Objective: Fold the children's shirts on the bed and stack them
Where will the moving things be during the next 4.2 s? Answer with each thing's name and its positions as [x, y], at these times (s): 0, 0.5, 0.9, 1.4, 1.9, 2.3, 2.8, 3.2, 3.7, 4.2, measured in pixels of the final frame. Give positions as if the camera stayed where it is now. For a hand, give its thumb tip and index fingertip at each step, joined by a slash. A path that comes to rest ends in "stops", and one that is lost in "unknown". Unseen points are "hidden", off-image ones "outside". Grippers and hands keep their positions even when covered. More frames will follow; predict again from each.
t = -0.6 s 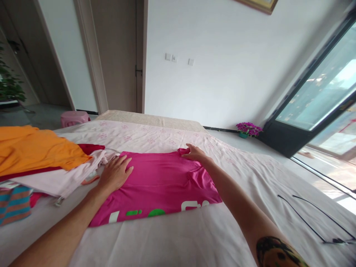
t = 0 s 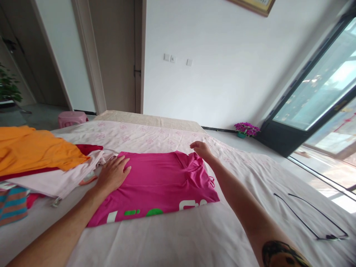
magenta children's shirt with white and green print: [155, 183] [153, 183] [153, 183] [155, 191] [155, 194] [161, 194] [164, 193] [158, 193] stops
left hand: [129, 167]/[128, 159] [125, 156]/[126, 150] [118, 159]/[117, 157] [106, 186]/[109, 183] [93, 199]/[101, 200] [155, 193]/[161, 184] [158, 202]/[162, 184] [149, 207]/[155, 189] [142, 202]/[145, 193] [138, 194]/[140, 190]
right hand: [195, 150]/[190, 148] [195, 159]/[191, 154] [200, 161]/[196, 160] [208, 174]/[201, 172] [218, 184]/[209, 181] [206, 172]/[208, 173] [219, 171]/[215, 166] [220, 191]/[214, 188] [217, 175]/[217, 167] [218, 172]/[215, 163]

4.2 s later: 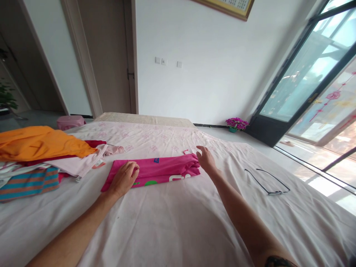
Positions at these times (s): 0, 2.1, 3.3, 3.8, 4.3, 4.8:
left hand: [138, 170]/[140, 168] [120, 168]/[116, 161] [116, 177]/[120, 175] unknown
right hand: [199, 153]/[197, 147] [172, 178]/[169, 167] [194, 168]/[189, 164] [192, 147]/[189, 148] [197, 149]/[195, 146] [178, 147]/[178, 142]

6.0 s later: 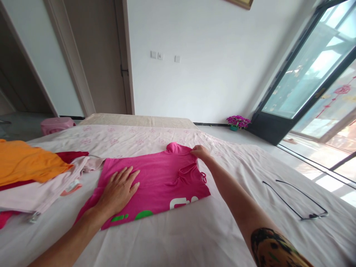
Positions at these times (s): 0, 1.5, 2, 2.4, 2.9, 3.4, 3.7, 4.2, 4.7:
magenta children's shirt with white and green print: [149, 182] [149, 183] [148, 184] [144, 186] [146, 194] stops
left hand: [137, 183]/[139, 171] [137, 183]/[138, 171] [126, 171]/[130, 163] [113, 163]/[114, 155] [95, 190]/[101, 189] [94, 192]/[97, 188] [90, 194]/[94, 190] [97, 203]/[100, 202] [96, 208]/[101, 207]
right hand: [193, 153]/[192, 153] [176, 148]/[177, 141] [179, 149]/[177, 147] [185, 153]/[183, 151] [202, 177]/[195, 174] [207, 183]/[197, 182] [210, 185]/[202, 186] [200, 164]/[199, 165] [197, 163]/[195, 159]

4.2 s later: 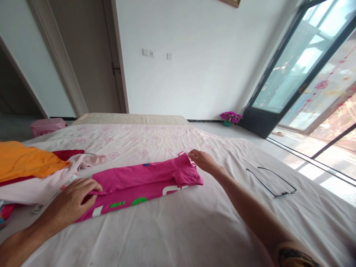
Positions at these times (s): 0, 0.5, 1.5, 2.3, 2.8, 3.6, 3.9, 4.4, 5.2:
left hand: [96, 193]/[99, 192] [95, 197]/[100, 197] [114, 196]/[114, 199] [115, 197]/[116, 198] [114, 198]/[116, 198] [111, 198]/[114, 196] [90, 186]/[97, 184] [92, 180]/[91, 185] [79, 183]/[88, 175]
right hand: [189, 155]/[189, 157] [188, 155]/[186, 152] [197, 172]/[197, 169] [195, 177]/[196, 173] [191, 173]/[190, 168] [181, 177]/[182, 177] [182, 166]/[180, 168] [170, 173]/[166, 165] [170, 173]/[166, 166]

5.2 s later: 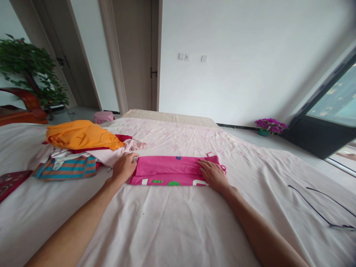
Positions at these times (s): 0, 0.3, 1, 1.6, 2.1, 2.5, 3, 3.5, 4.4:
magenta children's shirt with white and green print: [174, 170] [174, 170] [174, 170] [175, 171] [176, 171] [176, 172] [175, 172] [175, 171] [192, 170]
left hand: [134, 160]/[138, 155] [156, 167]/[157, 155] [145, 167]/[139, 158] [143, 171]/[147, 172] [141, 173]/[144, 174] [149, 174]/[150, 174] [144, 169]/[142, 168] [146, 169]/[140, 170] [186, 162]/[182, 149]
right hand: [201, 168]/[197, 162] [201, 168]/[197, 162] [202, 170]/[197, 162] [202, 175]/[197, 170] [207, 175]/[203, 174] [214, 163]/[207, 162] [202, 174]/[198, 163] stops

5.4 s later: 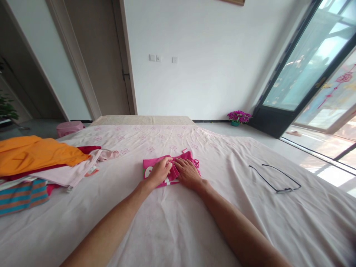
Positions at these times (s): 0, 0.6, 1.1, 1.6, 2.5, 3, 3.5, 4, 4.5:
magenta children's shirt with white and green print: hidden [167, 170] [164, 171] [153, 172] [132, 176] [132, 176] [134, 173] [135, 170] [155, 175]
right hand: [174, 171]/[171, 162] [175, 172]/[169, 167] [187, 160]/[183, 155] [182, 163]/[178, 157] [153, 170]/[155, 158] [149, 172]/[150, 159] [136, 189]/[134, 175] [135, 192]/[134, 178] [165, 158]/[160, 157]

